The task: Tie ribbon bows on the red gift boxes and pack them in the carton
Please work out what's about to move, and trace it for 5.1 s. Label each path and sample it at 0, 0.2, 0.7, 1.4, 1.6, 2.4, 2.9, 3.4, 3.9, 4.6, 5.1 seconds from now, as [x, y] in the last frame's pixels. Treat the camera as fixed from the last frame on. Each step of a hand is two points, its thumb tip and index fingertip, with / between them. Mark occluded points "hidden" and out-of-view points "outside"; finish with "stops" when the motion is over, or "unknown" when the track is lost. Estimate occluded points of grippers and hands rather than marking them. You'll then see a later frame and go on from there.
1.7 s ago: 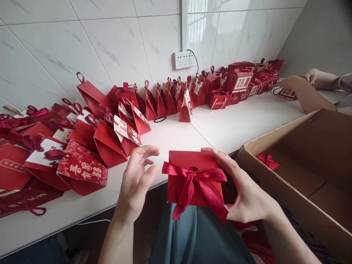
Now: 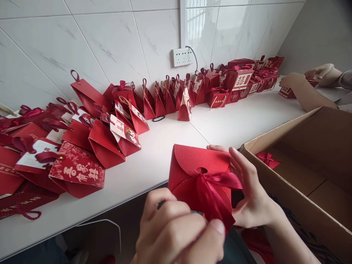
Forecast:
red gift box with gold emblem and satin bow: [201, 180] [211, 166] [264, 149] [311, 155] [336, 150] [269, 154] [253, 155] [250, 152] [245, 163] [247, 167] [250, 173]
left hand: [193, 208]/[207, 215] [162, 162]/[162, 161] [229, 162]/[233, 147] [302, 204]/[275, 159] [334, 244]/[344, 222] [300, 227]/[308, 211] [319, 254]/[342, 262] [241, 219]/[245, 232] [225, 178]/[222, 152] [227, 171]/[236, 169] [241, 195]/[262, 202]
right hand: [211, 208]/[233, 149] [219, 195]/[243, 139] [295, 149]/[265, 146] outside/[322, 154] outside/[325, 147] [301, 160]/[272, 155] [283, 156]/[251, 152] [259, 174]/[273, 141] [253, 184]/[273, 152] [252, 192]/[272, 152] [261, 204]/[284, 156]

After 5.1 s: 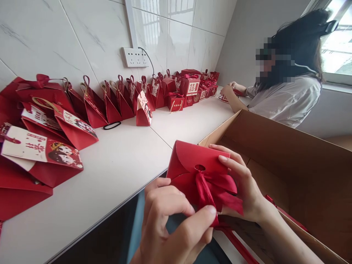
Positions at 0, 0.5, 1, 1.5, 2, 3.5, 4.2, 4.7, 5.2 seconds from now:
red gift box with gold emblem and satin bow: [199, 178] [227, 158] [261, 147] [232, 161] [227, 160] hidden hidden hidden hidden
left hand: [193, 206]/[208, 210] [178, 164]/[177, 172] [218, 172]/[224, 159] stops
right hand: [211, 207]/[220, 159] [233, 182]/[243, 144] [262, 166]/[275, 137] [234, 163]/[238, 158] [232, 158]/[232, 158] [135, 173]/[144, 173] [106, 171]/[106, 169] [105, 172]/[102, 173] [114, 153]/[118, 132]

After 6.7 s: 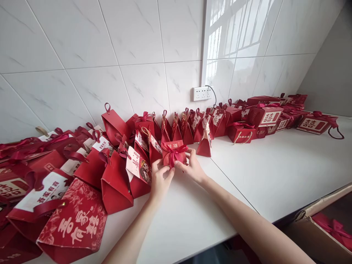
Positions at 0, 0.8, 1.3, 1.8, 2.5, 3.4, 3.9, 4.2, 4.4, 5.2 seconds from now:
red gift box with gold lettering and ribbon: [174, 154] [173, 155] [175, 155] [175, 155] [172, 164] [171, 167] [166, 168] [157, 176] [149, 178] [148, 171]
red and cream gift box with cartoon couple: hidden hidden hidden hidden hidden [66, 219] [66, 219] [66, 219] [66, 219] outside
left hand: [173, 168]/[173, 170] [171, 164]/[162, 157] [173, 165]/[165, 169] [174, 163]/[162, 152] [167, 163]/[157, 152] unknown
right hand: [175, 162]/[183, 153] [179, 157]/[182, 150] [178, 158]/[183, 152] [175, 163]/[182, 152] [177, 167]/[178, 153] [174, 169]/[176, 157] [175, 171]/[180, 170] unknown

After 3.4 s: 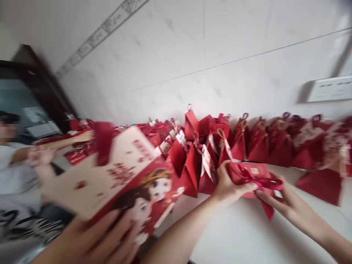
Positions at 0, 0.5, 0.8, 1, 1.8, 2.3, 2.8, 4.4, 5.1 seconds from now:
red gift box with gold lettering and ribbon: [250, 180] [250, 180] [249, 183] [248, 181] [235, 174] [270, 211] [270, 208] [252, 176] [252, 177]
red and cream gift box with cartoon couple: [129, 187] [129, 187] [129, 187] [129, 187] [190, 224] hidden outside [328, 163] [328, 163]
right hand: [253, 184]/[255, 170] [253, 187]/[258, 188] unknown

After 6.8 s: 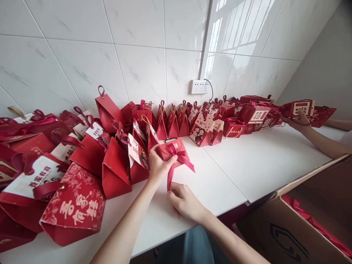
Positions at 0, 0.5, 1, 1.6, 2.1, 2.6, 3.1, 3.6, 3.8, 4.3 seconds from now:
left hand: [175, 155]/[159, 146] [174, 154]/[159, 144] [173, 155]/[168, 146] [165, 152]/[164, 156] [162, 151]/[163, 154] [169, 152]/[160, 145] [172, 152]/[159, 143] stops
right hand: [169, 195]/[174, 201] [177, 147]/[183, 152] [180, 149]/[183, 152] [181, 146]/[185, 152] [184, 143]/[187, 151] [183, 144]/[186, 150] [175, 164]/[182, 171] [162, 178]/[166, 185] [168, 184]/[173, 190] [174, 193]/[179, 202]

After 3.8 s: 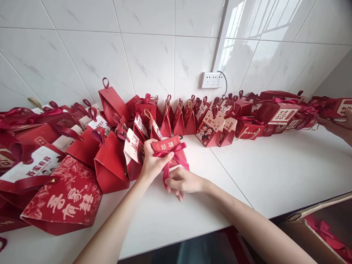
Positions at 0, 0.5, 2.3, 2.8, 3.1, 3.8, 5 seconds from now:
left hand: [172, 153]/[157, 143] [173, 153]/[159, 143] [167, 150]/[165, 153] [164, 150]/[163, 153] [162, 148]/[161, 153] [171, 152]/[159, 140] [170, 150]/[157, 144]
right hand: [165, 186]/[169, 193] [170, 198]/[175, 208] [184, 146]/[186, 152] [186, 144]/[190, 150] [181, 150]/[186, 149] [181, 153]/[185, 146] [174, 168]/[180, 178]

